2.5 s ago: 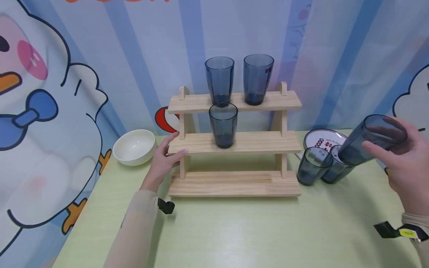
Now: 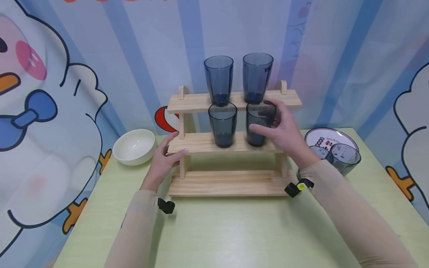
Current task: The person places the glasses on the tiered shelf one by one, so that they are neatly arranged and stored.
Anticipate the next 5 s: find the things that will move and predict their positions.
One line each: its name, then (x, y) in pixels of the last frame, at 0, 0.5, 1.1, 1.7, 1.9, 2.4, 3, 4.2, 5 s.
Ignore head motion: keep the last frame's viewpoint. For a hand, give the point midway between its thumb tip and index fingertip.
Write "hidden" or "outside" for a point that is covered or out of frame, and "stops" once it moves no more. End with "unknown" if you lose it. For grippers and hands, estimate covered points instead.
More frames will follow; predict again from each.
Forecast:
blue-gray glass: (342, 161) (342, 161) (342, 161) (342, 161) (342, 161) (342, 161) (342, 161) (342, 165) (354, 172)
right hand: (254, 113) (254, 113) (258, 112) (299, 116) (316, 119) (330, 136) (330, 151) (330, 151) (340, 157)

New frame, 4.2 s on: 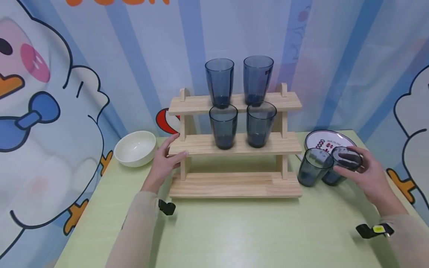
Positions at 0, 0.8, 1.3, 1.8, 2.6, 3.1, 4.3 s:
blue-gray glass: (341, 166) (352, 172) (357, 175) (329, 172) (278, 172) (255, 172) (231, 170)
right hand: (330, 153) (340, 158) (346, 161) (319, 160) (269, 162) (248, 163) (225, 161)

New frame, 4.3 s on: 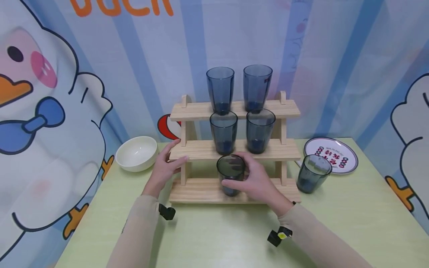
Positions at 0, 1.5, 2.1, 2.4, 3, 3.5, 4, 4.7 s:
blue-gray glass: (313, 173) (313, 173) (313, 173) (313, 173) (313, 173) (317, 173) (324, 169) (311, 170)
right hand: (225, 166) (261, 174) (316, 160) (311, 164) (307, 163) (311, 163) (317, 159) (304, 160)

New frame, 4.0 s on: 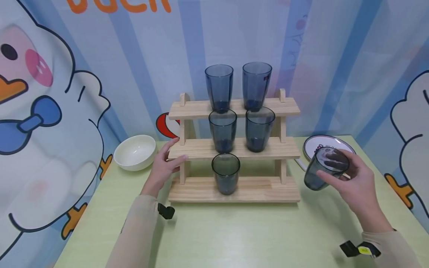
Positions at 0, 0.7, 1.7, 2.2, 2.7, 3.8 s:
blue-gray glass: (325, 168) (311, 169) (284, 172) (274, 174) (268, 175) (263, 175)
right hand: (317, 158) (303, 158) (277, 161) (268, 164) (262, 165) (258, 166)

